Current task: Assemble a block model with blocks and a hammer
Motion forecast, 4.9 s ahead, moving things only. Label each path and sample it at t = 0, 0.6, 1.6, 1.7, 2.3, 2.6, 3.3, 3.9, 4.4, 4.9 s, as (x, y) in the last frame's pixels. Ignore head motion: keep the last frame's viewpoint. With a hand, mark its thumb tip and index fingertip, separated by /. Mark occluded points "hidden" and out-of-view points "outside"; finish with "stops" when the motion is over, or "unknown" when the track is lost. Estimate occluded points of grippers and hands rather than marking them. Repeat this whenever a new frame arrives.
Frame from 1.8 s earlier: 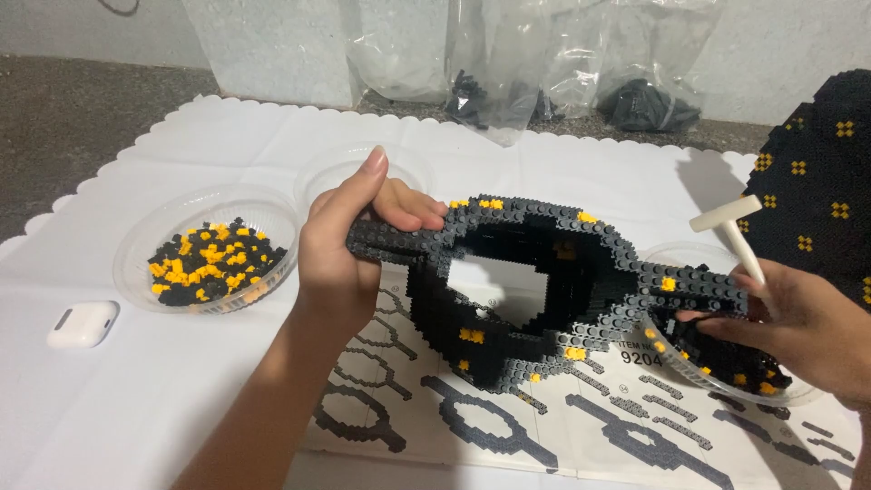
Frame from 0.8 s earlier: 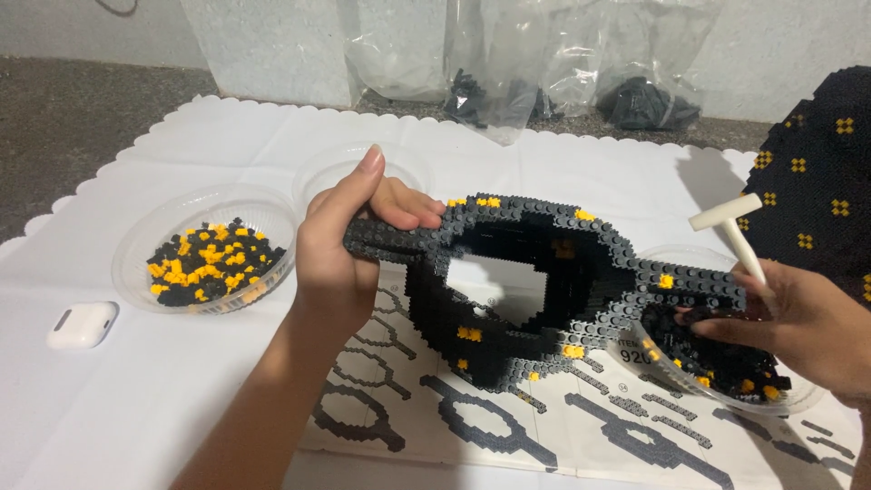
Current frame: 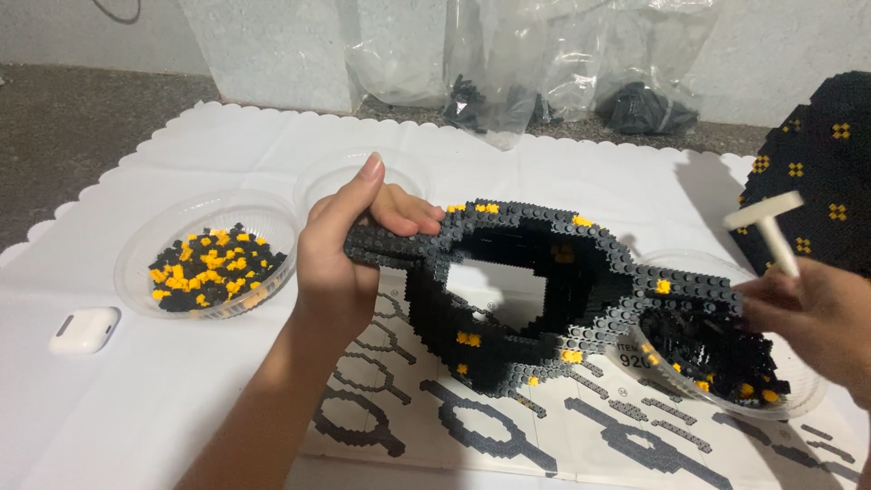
small white hammer: (769, 229) (716, 244) (817, 236) (818, 237) (819, 237) (824, 227) (851, 253) (846, 265) (850, 252) (848, 244)
tiny black block: hidden hidden hidden hidden hidden (255, 171) (585, 357) (597, 363) (585, 359) hidden
left hand: (369, 170)/(408, 236) (367, 186)/(415, 230) (219, 269)/(267, 251) (227, 272)/(271, 255) (230, 258)/(275, 242) (257, 179)/(271, 163) (586, 357)/(575, 362) (590, 353)/(584, 369) (579, 342)/(573, 348) (463, 285)/(455, 301)
right hand: (739, 306)/(746, 306) (695, 320)/(732, 319) (731, 257)/(771, 291) (731, 258)/(770, 292) (726, 259)/(771, 295) (720, 261)/(763, 297) (721, 281)/(780, 320) (729, 278)/(789, 319) (712, 264)/(770, 314) (710, 270)/(762, 314)

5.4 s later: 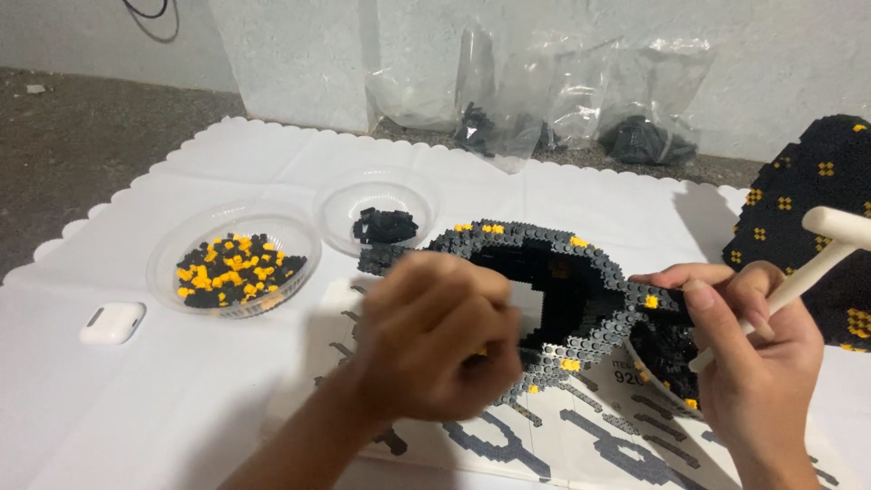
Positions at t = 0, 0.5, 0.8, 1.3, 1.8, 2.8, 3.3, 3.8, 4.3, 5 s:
small white hammer: (817, 268) (816, 264) (811, 264) (821, 268) outside (643, 341) (642, 339) (637, 339) (638, 343) (632, 346)
left hand: (502, 312)/(484, 343) (518, 310)/(510, 330) (546, 326)/(535, 348) (562, 338)/(559, 354) (555, 332)/(544, 335) (553, 353)/(546, 372) (561, 366)/(546, 389) (562, 369)/(548, 397) (568, 376)/(551, 407) (569, 385)/(548, 413)
right hand: (695, 289)/(747, 328) (682, 297)/(742, 322) (678, 291)/(738, 319) (673, 285)/(742, 319) outside/(804, 276) (608, 354)/(639, 269) (590, 349)/(646, 267) (580, 360)/(644, 271) (585, 369)/(645, 279) (581, 371)/(645, 283)

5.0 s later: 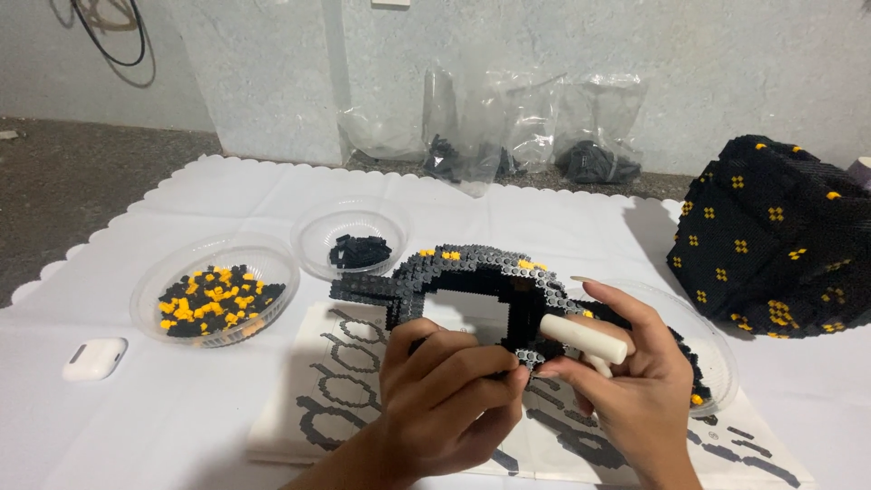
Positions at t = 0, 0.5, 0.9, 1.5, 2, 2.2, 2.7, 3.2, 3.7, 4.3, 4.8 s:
small white hammer: (585, 342) (584, 344) (595, 350) (594, 360) (578, 364) (561, 372) (560, 366) (560, 353) (559, 355) (564, 360) (563, 366)
left hand: (522, 370)/(508, 397) (522, 367)/(503, 397) (522, 367)/(508, 390) (523, 385)/(509, 397) (529, 368)/(511, 387) (549, 384)/(527, 378) (522, 375)/(506, 390) (524, 380)/(485, 404) (523, 382)/(483, 406) (519, 378)/(484, 407) (509, 372)/(497, 404)
right hand: (543, 367)/(592, 285) (544, 371)/(590, 288) (557, 366)/(597, 296) (557, 375)/(597, 303) (550, 381)/(561, 335) (539, 384)/(537, 367) (533, 389)/(544, 326) (538, 379)/(557, 305) (538, 383)/(560, 305) (541, 386)/(565, 305) (538, 394)/(564, 309)

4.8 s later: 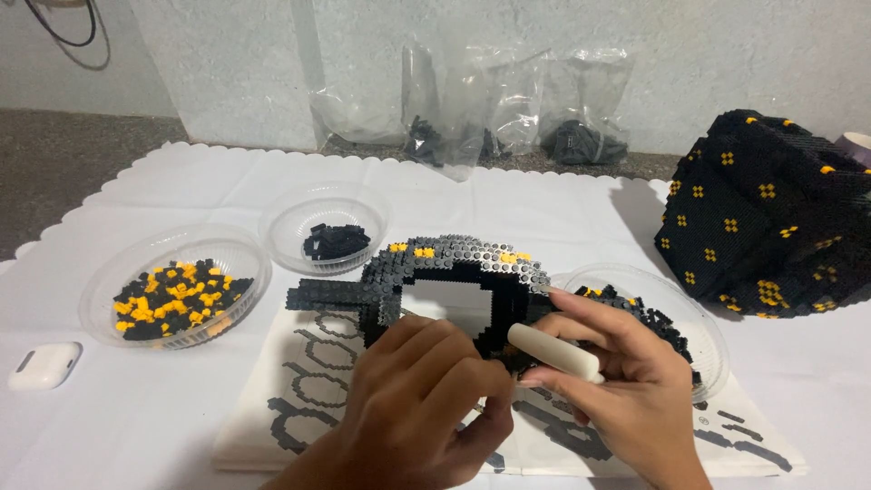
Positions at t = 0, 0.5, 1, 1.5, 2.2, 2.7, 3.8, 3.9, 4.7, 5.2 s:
small white hammer: (555, 354) (557, 352) (616, 306) (544, 363) (571, 323) (519, 330) (513, 321) (522, 317) (538, 325) (515, 348)
clear bowl of yellow and black blocks: (176, 290) (176, 290) (176, 290) (176, 290) (176, 290) (176, 290) (184, 310) (200, 327) (165, 337) (165, 337)
left hand: (498, 365)/(486, 399) (514, 377)/(518, 384) (507, 365)/(505, 337) (504, 363)/(498, 339) (504, 367)/(496, 341) (275, 348)/(285, 308) (125, 331)/(130, 297) (134, 353)/(139, 303) (120, 334)/(75, 277) (332, 306)/(357, 273)
right hand: (530, 383)/(555, 294) (533, 379)/(559, 293) (619, 346)/(613, 309) (583, 402)/(558, 350) (612, 365)/(591, 344) (539, 355)/(522, 325) (536, 351)/(516, 326) (542, 351)/(518, 326) (548, 353)/(518, 329) (501, 374)/(515, 352)

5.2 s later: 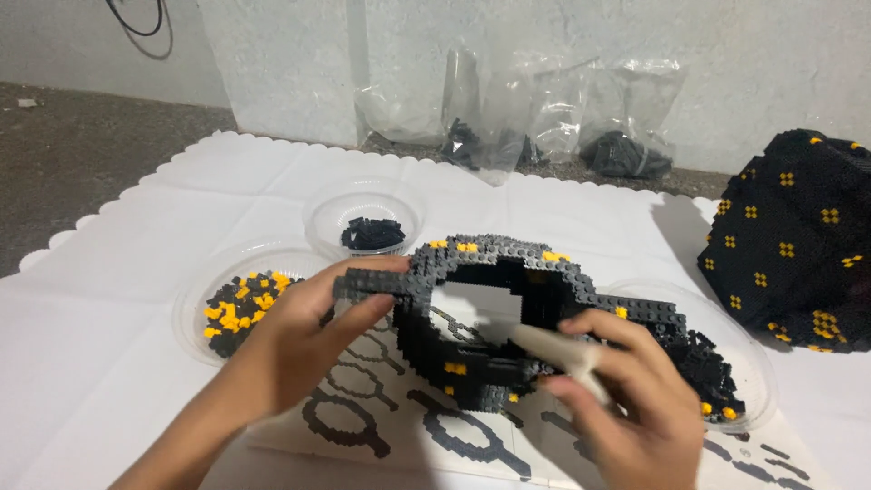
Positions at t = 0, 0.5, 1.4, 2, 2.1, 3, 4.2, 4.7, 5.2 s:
black and yellow block model: (495, 320) (502, 317) (504, 323) (508, 330) (507, 329) (507, 330) (507, 329) (519, 328) (518, 322)
small white hammer: (562, 355) (706, 359) (673, 293) (602, 324) (601, 331) (604, 336) (615, 330) (648, 330) (645, 328)
tiny yellow block: hidden hidden hidden hidden hidden (304, 302) (292, 213) hidden hidden
left hand: (385, 298)/(408, 269) (391, 285)/(404, 256) (393, 296)/(409, 251) (264, 329)/(289, 312) (257, 326)/(292, 315) (305, 309)/(319, 309) (293, 208)/(289, 195) (506, 381)/(556, 363) (529, 399)/(562, 372)
right hand: (546, 380)/(562, 360) (731, 418)/(725, 371) (700, 344)/(678, 319) (611, 353)/(615, 329) (606, 358)/(609, 336) (608, 364)/(616, 336) (627, 371)/(614, 337) (662, 368)/(623, 345) (656, 364)/(623, 338)

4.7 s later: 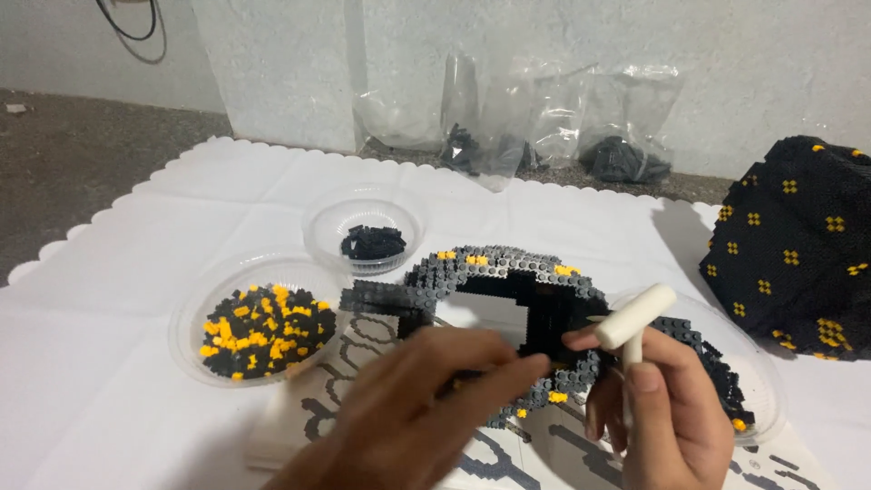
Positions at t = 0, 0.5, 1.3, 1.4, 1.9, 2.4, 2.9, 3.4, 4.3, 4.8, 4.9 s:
black and yellow block model: (506, 327) (505, 320) (501, 326) (501, 326) (501, 332) (504, 334) (503, 338) (498, 318) (505, 302) stops
small white hammer: (634, 327) (631, 325) (596, 352) (602, 349) (603, 343) (607, 369) (659, 347) (604, 295) (590, 260) stops
left hand: (489, 381)/(539, 362) (512, 398)/(546, 370) (516, 379)/(525, 370) (505, 367)/(519, 361) (486, 343)/(500, 340) (481, 341)/(495, 337) (482, 346)/(501, 341) (512, 369)/(532, 347) (530, 304)/(536, 299) (530, 296)/(540, 283) (527, 295)/(540, 285)
right hand: (648, 365)/(610, 343) (643, 361)/(610, 335) (611, 379)/(599, 357) (618, 382)/(616, 353) (620, 373)/(610, 345) (639, 412)/(634, 384) (684, 385)/(681, 355) (613, 336)/(599, 314) (601, 298)/(583, 265) stops

